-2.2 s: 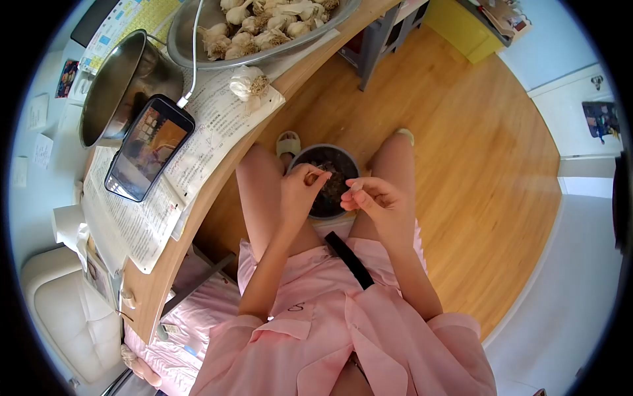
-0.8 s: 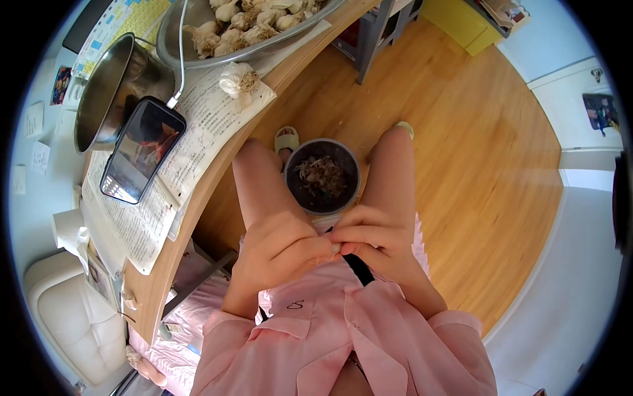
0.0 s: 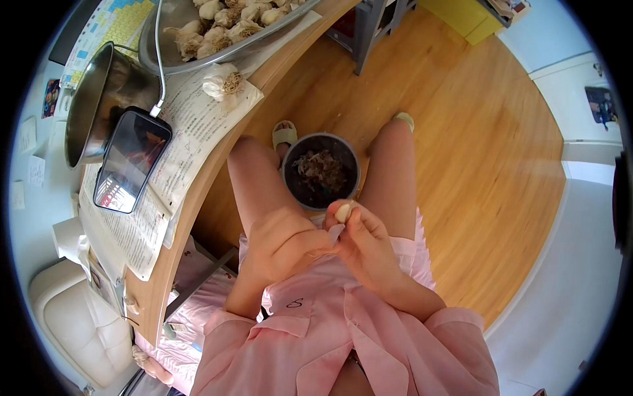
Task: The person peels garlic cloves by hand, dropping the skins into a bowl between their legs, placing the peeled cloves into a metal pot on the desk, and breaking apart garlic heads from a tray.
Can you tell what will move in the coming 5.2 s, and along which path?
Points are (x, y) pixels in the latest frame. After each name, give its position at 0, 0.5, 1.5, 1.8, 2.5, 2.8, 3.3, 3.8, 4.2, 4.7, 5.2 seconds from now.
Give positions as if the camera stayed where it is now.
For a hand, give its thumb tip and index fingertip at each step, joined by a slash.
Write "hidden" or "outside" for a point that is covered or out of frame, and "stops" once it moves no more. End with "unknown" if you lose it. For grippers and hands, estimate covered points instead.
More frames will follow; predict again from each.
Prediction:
small garlic clove: (343, 212) (333, 223) (336, 174) (345, 166) (342, 186) (341, 194) (337, 201) (340, 203) (338, 207) (337, 224) (339, 236)
garlic clove with a thin papery tip: hidden hidden hidden hidden hidden (296, 203) (292, 218) (296, 213) (293, 213) hidden hidden
left hand: (336, 245)/(322, 240) (330, 226)/(322, 212) (314, 182)/(310, 180) (322, 170)/(317, 169) (326, 181)/(327, 179) (332, 201)/(328, 191) (326, 201)/(320, 201) (330, 203)/(325, 199) (331, 214)/(323, 204) (328, 229)/(324, 223) (332, 243)/(327, 232)
right hand: (359, 210)/(331, 206) (330, 233)/(334, 215) (344, 177)/(339, 174) (354, 172)/(346, 166) (345, 193)/(342, 176) (343, 202)/(340, 185) (336, 207)/(338, 194) (340, 204)/(343, 193) (343, 208)/(344, 201) (344, 221)/(340, 220) (348, 237)/(348, 237)

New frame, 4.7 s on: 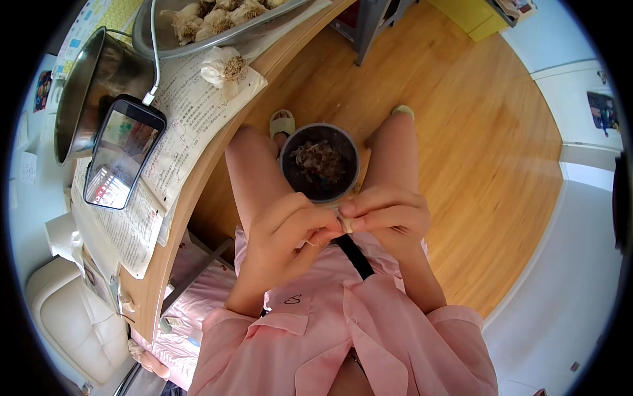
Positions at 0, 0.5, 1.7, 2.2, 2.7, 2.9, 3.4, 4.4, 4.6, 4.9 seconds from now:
small garlic clove: (346, 225) (350, 237) (349, 252) (347, 235) (344, 216) (340, 217) (336, 222) (340, 208) stops
garlic clove with a thin papery tip: hidden hidden hidden hidden (288, 229) (286, 220) (291, 228) (301, 220) (300, 221) (293, 212)
left hand: (336, 229)/(333, 223) (342, 245)/(336, 233) (339, 255)/(337, 250) (332, 256)/(332, 248) (336, 228)/(326, 215) (329, 226)/(321, 213) (325, 226)/(318, 221) (324, 215)/(320, 209) stops
right hand: (353, 221)/(351, 220) (359, 239)/(359, 239) (355, 251)/(351, 249) (350, 238)/(351, 222) (344, 230)/(350, 206) (342, 229)/(348, 210) (344, 225)/(343, 215) (343, 220)/(350, 203) (342, 220)/(353, 206) (339, 218)/(356, 203)

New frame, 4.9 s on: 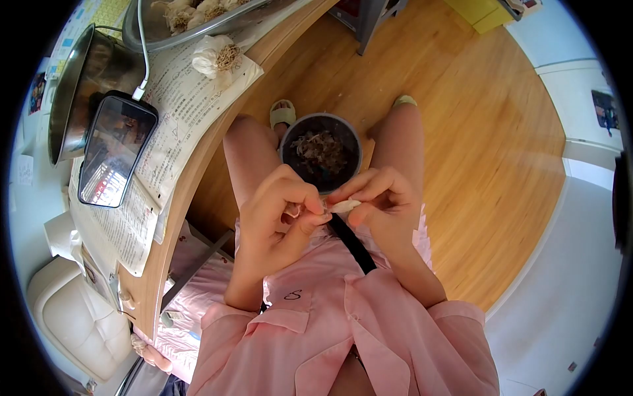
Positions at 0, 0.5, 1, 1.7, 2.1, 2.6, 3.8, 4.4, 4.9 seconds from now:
small garlic clove: (345, 206) (345, 200) (339, 191) hidden hidden hidden hidden hidden hidden
garlic clove with a thin papery tip: (292, 210) (280, 197) hidden hidden hidden hidden (334, 187) (358, 383) hidden
left hand: (326, 211)/(317, 204) (317, 200)/(307, 193) (317, 138)/(311, 137) (323, 142)/(319, 147) (325, 143)/(323, 145) (325, 147)/(338, 143) (321, 190)/(319, 177) (320, 142)/(325, 141) (327, 149)/(330, 149)
right hand: (342, 215)/(359, 200) (343, 209)/(355, 190) (341, 206)/(345, 174) unknown

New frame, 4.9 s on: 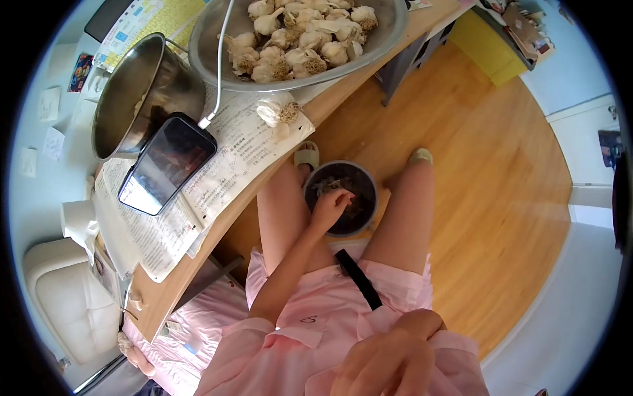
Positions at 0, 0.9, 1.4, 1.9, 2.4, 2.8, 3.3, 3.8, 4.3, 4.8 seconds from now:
garlic clove with a thin papery tip: hidden hidden hidden (361, 328) (358, 228) (357, 223) (381, 201) (365, 216) (362, 228) (361, 229)
left hand: (349, 196)/(351, 196) (352, 198)/(353, 198) (352, 198)/(352, 198) (343, 195)/(347, 191) (348, 230)/(349, 219) (345, 232)/(344, 229) (340, 189)/(342, 183) (353, 212)/(356, 209) (357, 237)/(355, 235) (359, 241)/(357, 238)
right hand: outside outside outside (374, 320)/(350, 318) (373, 228)/(350, 227) (365, 225)/(352, 213) (389, 204)/(383, 197) (374, 217)/(373, 209) (367, 226)/(361, 220) (364, 233)/(356, 220)

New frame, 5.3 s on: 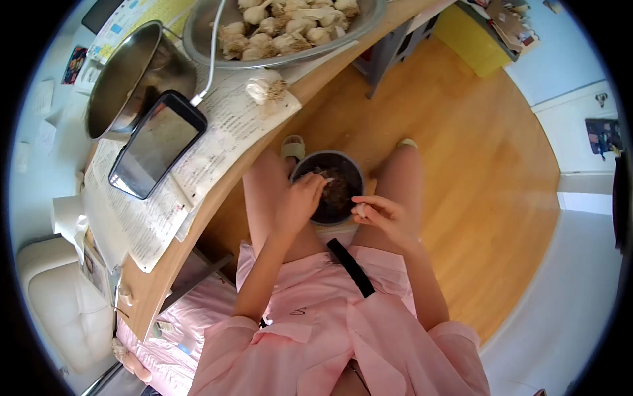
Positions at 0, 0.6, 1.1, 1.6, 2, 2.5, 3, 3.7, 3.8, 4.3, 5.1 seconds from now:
garlic clove with a thin papery tip: (362, 210) (349, 189) (349, 192) (350, 206) (354, 214) (349, 190) (353, 185) (343, 198) (343, 198) (345, 194) (359, 189)
left hand: (324, 182)/(321, 182) (330, 179)/(327, 181) (345, 197)/(340, 199) (345, 207)/(342, 211) (340, 200)/(335, 200) (329, 186)/(329, 186) (332, 186)/(332, 184) (336, 197)/(337, 192) (336, 198)/(336, 192) (339, 199)/(341, 186) (330, 199)/(330, 195)
right hand: (367, 208)/(356, 200) (359, 189)/(352, 182) (355, 192)/(349, 186) (355, 203)/(349, 196) (358, 212)/(350, 208) (356, 190)/(349, 186) (357, 187)/(351, 183) (349, 197)/(343, 199) (350, 197)/(343, 200) (352, 194)/(344, 196) (366, 188)/(358, 186)

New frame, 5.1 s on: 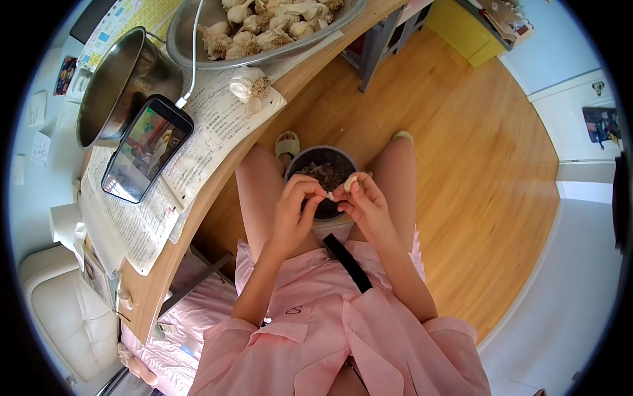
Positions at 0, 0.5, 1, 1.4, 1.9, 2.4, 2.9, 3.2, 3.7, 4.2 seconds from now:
garlic clove with a thin papery tip: (350, 183) (350, 186) (349, 192) (343, 206) (345, 214) (347, 218) (349, 225) (350, 231) (343, 218) (345, 218)
left hand: (320, 195)/(321, 191) (323, 176)/(320, 170) (327, 183)/(327, 175) (334, 213)/(335, 201) (338, 221)/(336, 212) (351, 228)/(334, 223) (354, 231)/(338, 230) (349, 231)/(338, 233) (342, 218)/(329, 225) (342, 226)/(333, 218)
right hand: (357, 182)/(349, 180) (362, 184)/(351, 180) (359, 191)/(346, 187) (350, 203)/(339, 198) (349, 201)/(342, 204) (343, 200)/(349, 212) (339, 205)/(355, 215) (338, 210)/(354, 220) (347, 198)/(343, 207) (350, 224)/(349, 209)

